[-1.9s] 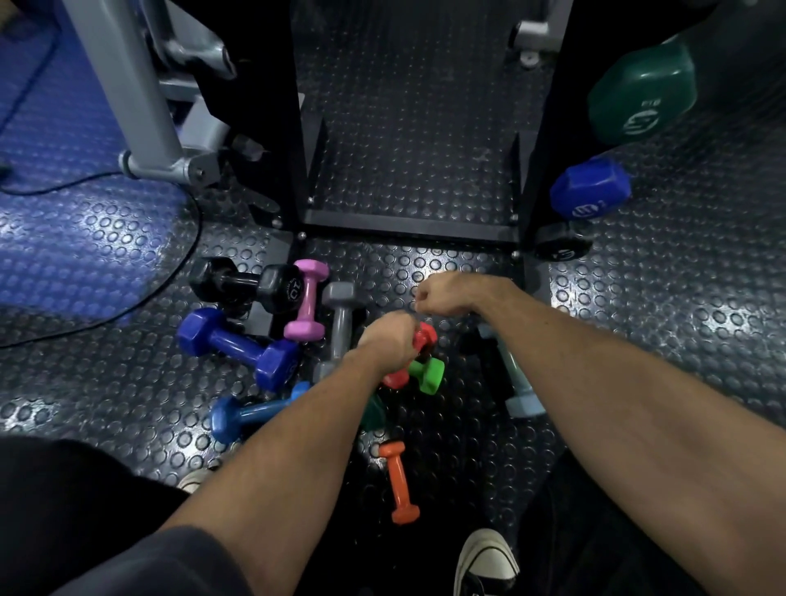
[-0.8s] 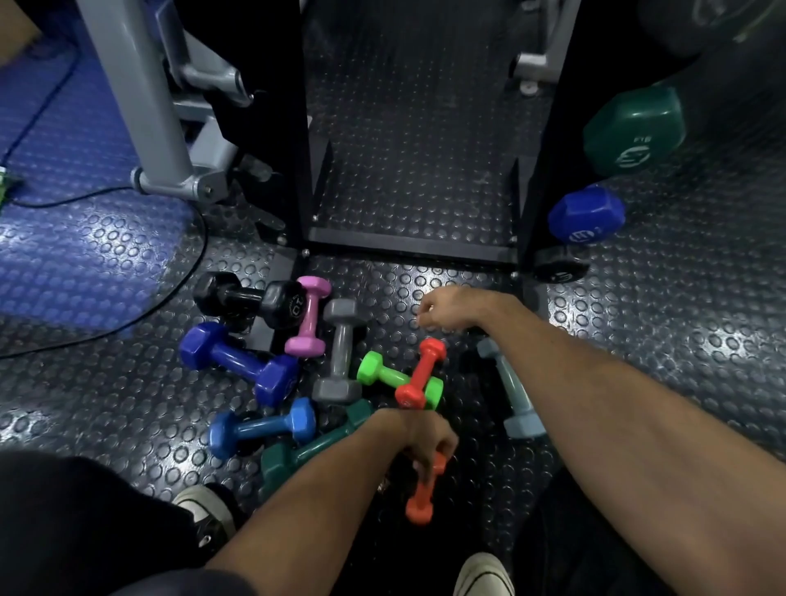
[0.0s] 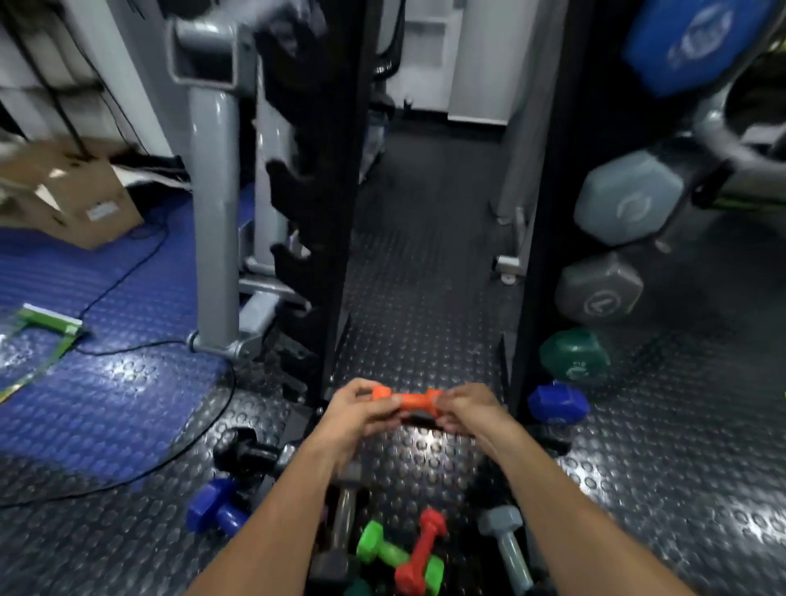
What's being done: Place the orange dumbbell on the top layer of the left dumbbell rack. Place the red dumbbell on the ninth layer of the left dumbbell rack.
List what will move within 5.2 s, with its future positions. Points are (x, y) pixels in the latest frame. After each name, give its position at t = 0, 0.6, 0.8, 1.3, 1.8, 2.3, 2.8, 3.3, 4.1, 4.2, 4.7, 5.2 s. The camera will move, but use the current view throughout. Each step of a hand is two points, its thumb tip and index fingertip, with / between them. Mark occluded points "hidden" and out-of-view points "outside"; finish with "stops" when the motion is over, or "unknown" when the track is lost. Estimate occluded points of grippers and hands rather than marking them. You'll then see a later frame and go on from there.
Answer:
orange dumbbell: (410, 401) (363, 27) outside hidden hidden hidden hidden hidden hidden hidden hidden hidden
red dumbbell: (421, 551) (421, 551) (421, 551) (421, 551) (421, 551) (421, 551) (421, 551) (421, 551) (421, 551) (421, 551) (420, 542) (417, 483)
left hand: (400, 403)/(385, 393) (325, 3)/(326, 1) outside unknown
right hand: (434, 403)/(436, 407) (406, 23)/(406, 22) outside outside outside outside unknown

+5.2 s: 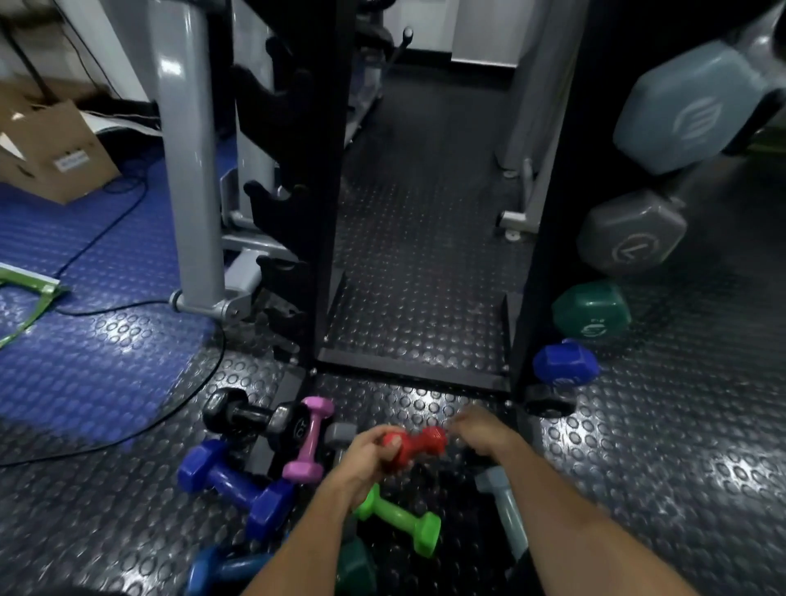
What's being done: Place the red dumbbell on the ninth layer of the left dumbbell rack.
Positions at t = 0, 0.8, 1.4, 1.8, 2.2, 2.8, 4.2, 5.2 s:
red dumbbell: (414, 445) outside hidden hidden hidden hidden hidden hidden
left hand: (399, 452)/(406, 441) (324, 46)/outside unknown
right hand: (448, 429)/(453, 443) outside unknown

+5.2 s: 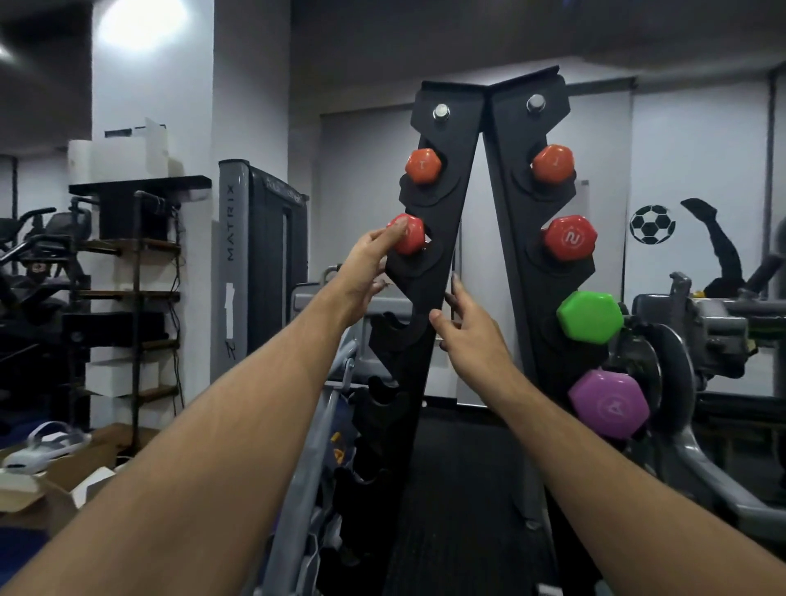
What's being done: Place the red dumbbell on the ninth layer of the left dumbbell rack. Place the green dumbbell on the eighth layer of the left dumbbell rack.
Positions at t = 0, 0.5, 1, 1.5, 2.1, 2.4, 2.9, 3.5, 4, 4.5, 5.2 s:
bright green dumbbell: hidden hidden outside outside outside outside outside (418, 484) (317, 368) (369, 307) (387, 311)
left hand: (410, 223)/(404, 237) (372, 470)/(363, 450) outside outside outside outside outside (408, 500)/(398, 475) (303, 358)/(309, 357) (380, 293)/(363, 291) (408, 300)/(391, 295)
right hand: (431, 311)/(452, 265) (452, 467)/(462, 425) outside outside outside outside outside (433, 417)/(442, 430) (425, 348)/(437, 327) (420, 366)/(440, 321) (419, 366)/(435, 328)

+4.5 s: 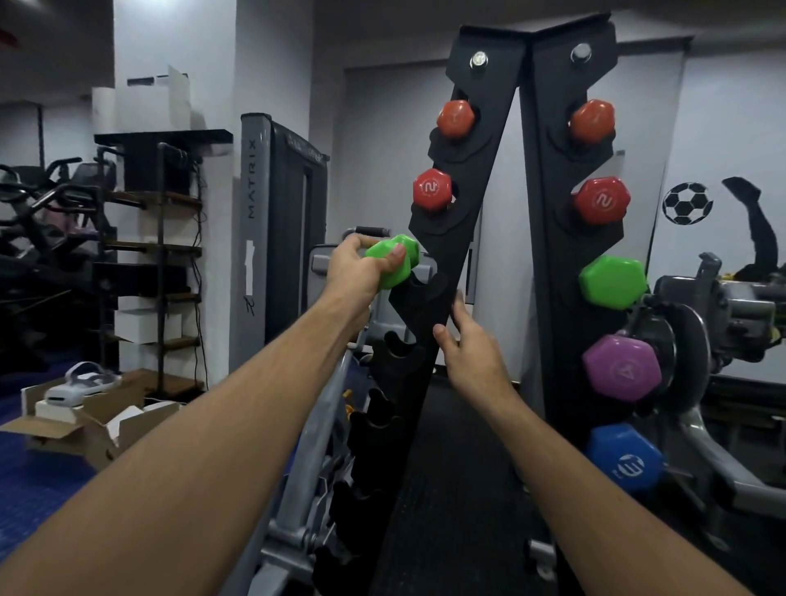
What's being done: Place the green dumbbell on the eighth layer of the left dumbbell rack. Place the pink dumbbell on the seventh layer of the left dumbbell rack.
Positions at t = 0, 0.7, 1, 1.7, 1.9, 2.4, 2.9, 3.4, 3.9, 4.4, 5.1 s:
bright green dumbbell: (393, 261) (410, 265) stops
left hand: (404, 249)/(387, 247) (431, 257)/(414, 252) (431, 257)/(416, 254) (397, 255)/(394, 271) (387, 351)/(373, 336) outside outside outside outside outside outside
right hand: (438, 322)/(460, 281) (437, 322)/(454, 287) (438, 323)/(455, 288) (439, 338)/(469, 299) (437, 388)/(461, 345) outside outside outside outside outside outside

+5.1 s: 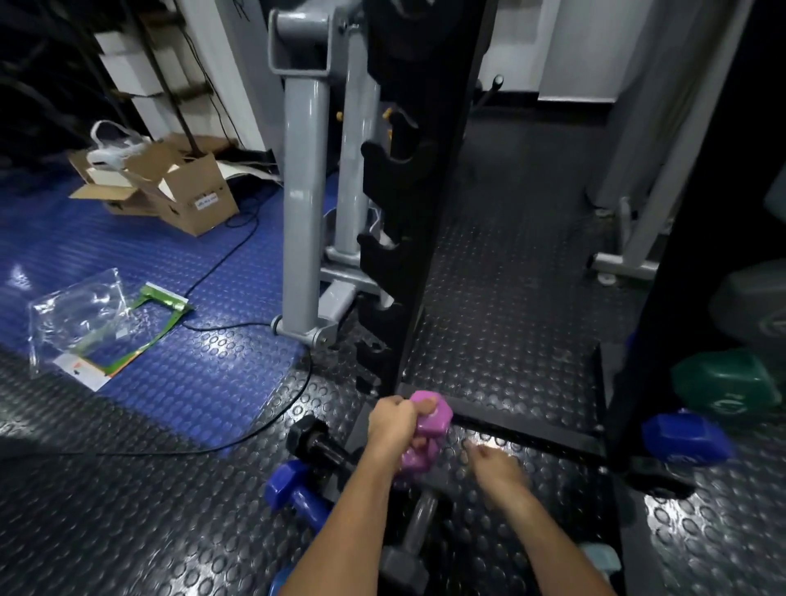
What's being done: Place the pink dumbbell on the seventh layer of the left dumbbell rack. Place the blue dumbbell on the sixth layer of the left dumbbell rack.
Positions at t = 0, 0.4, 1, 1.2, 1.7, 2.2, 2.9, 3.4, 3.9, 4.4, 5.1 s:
pink dumbbell: (425, 429) (458, 376) (515, 160) (520, 18) outside outside outside outside outside outside outside
left hand: (433, 408)/(422, 417) (450, 352)/(446, 370) (515, 198)/(488, 152) (519, 39)/(470, 11) unknown
right hand: (467, 443)/(467, 461) (467, 390)/(462, 409) (570, 141)/(564, 165) outside outside outside outside outside outside outside (453, 313)/(466, 287)

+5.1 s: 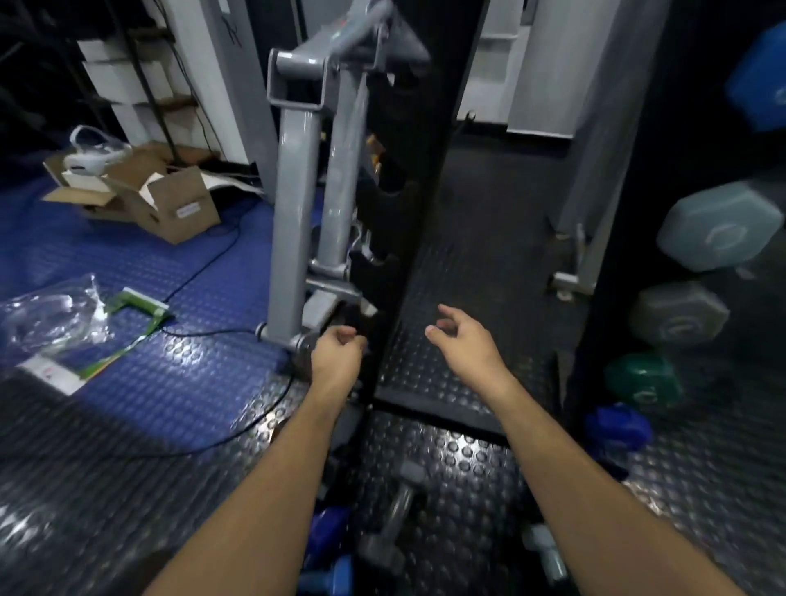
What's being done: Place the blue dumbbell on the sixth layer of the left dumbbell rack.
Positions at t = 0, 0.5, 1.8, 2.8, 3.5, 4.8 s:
medium blue dumbbell: (324, 580) (324, 580) (359, 537) (430, 302) (340, 143) (350, 0)
left hand: (363, 343)/(360, 339) (365, 501)/(360, 513) (390, 509)/(367, 524) (410, 322)/(404, 309) (321, 199)/(331, 200) (388, 38)/(358, 10)
right hand: (429, 324)/(440, 303) (421, 465)/(427, 454) (396, 492)/(393, 495) (460, 298)/(467, 305) (414, 126)/(436, 109) (435, 89)/(483, 2)

